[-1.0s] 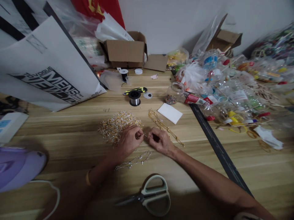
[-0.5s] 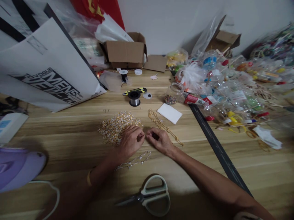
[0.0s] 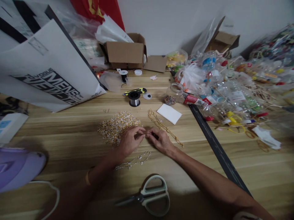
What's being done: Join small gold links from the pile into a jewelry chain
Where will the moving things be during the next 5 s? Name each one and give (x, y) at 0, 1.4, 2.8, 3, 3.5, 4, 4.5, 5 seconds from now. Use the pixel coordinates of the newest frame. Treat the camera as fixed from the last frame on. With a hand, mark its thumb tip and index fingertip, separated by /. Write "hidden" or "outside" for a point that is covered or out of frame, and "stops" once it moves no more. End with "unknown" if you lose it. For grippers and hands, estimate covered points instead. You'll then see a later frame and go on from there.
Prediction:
left hand: (143, 135)/(146, 133) (143, 134)/(143, 138) (142, 132)/(141, 137) (142, 133)/(141, 137) (143, 135)/(143, 140) (143, 136)/(142, 141) (143, 136)/(142, 140) (137, 132)/(138, 133)
right hand: (148, 135)/(147, 137) (147, 135)/(147, 138) (154, 135)/(148, 134) (150, 139)/(148, 134) (148, 140)/(143, 139) (147, 140)/(144, 139) (148, 139)/(145, 139) (150, 135)/(148, 136)

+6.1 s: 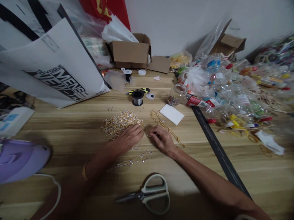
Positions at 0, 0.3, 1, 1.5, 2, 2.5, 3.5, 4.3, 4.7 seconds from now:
short gold link chain: (147, 134) (148, 135) (149, 135) (148, 135) (148, 135) (148, 134) (148, 135) (154, 132) (146, 137)
left hand: (141, 137)/(140, 139) (143, 132)/(142, 134) (146, 134)/(146, 134) (146, 134)/(145, 134) (146, 134)/(146, 134) (146, 135)/(146, 135) (146, 134)/(147, 138) stops
right hand: (152, 134)/(150, 136) (152, 134)/(151, 135) (152, 135)/(151, 137) (151, 136)/(151, 137) (151, 136)/(151, 138) (151, 135)/(150, 137) (150, 137)/(149, 137) (161, 128)/(156, 130) (149, 142)/(147, 138)

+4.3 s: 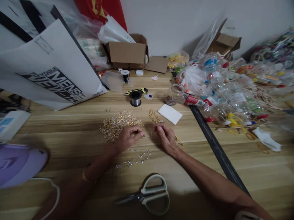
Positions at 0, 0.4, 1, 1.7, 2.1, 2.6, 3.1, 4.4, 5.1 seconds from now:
short gold link chain: (152, 132) (145, 137) (145, 136) (153, 129) (144, 135) stops
left hand: (144, 133)/(144, 138) (144, 135)/(144, 139) (144, 135)/(144, 139) (137, 128)/(136, 131) (127, 135)/(129, 136) (127, 136)/(128, 139) (128, 131)/(126, 135) (130, 129)/(130, 131) (133, 130)/(132, 133)
right hand: (159, 128)/(154, 130) (148, 142)/(145, 138) (149, 139)/(145, 138) (158, 126)/(158, 128) (149, 139)/(147, 139) stops

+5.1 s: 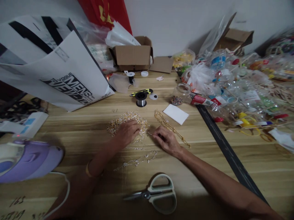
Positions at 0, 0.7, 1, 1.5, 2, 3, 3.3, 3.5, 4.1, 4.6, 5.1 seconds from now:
left hand: (139, 130)/(139, 133) (141, 132)/(140, 134) (141, 132)/(140, 134) (145, 132)/(145, 133) (148, 134)/(148, 135) (149, 136)/(149, 136) (149, 136)/(150, 137) (150, 136)/(150, 137) (150, 136)/(150, 137) (150, 137)/(151, 139) (150, 138)/(153, 140)

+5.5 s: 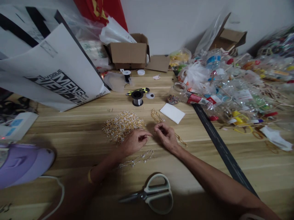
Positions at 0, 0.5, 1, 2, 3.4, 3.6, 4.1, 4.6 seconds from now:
left hand: (146, 139)/(152, 138) (149, 139)/(151, 140) (149, 140)/(152, 138) (150, 138)/(147, 141) (142, 129)/(143, 131) (141, 128)/(142, 130) (140, 131)/(140, 133) (139, 131)/(138, 134)

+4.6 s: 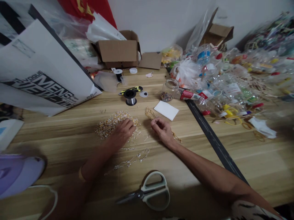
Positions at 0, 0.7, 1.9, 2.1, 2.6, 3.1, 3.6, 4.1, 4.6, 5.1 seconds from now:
left hand: (133, 131)/(132, 134) (134, 129)/(134, 131) (135, 128)/(133, 130) (134, 128)/(132, 130) (136, 127)/(133, 130) (136, 129)/(133, 132) (137, 127)/(134, 130) (133, 116)/(133, 118) (136, 117)/(135, 119) (136, 117)/(135, 118)

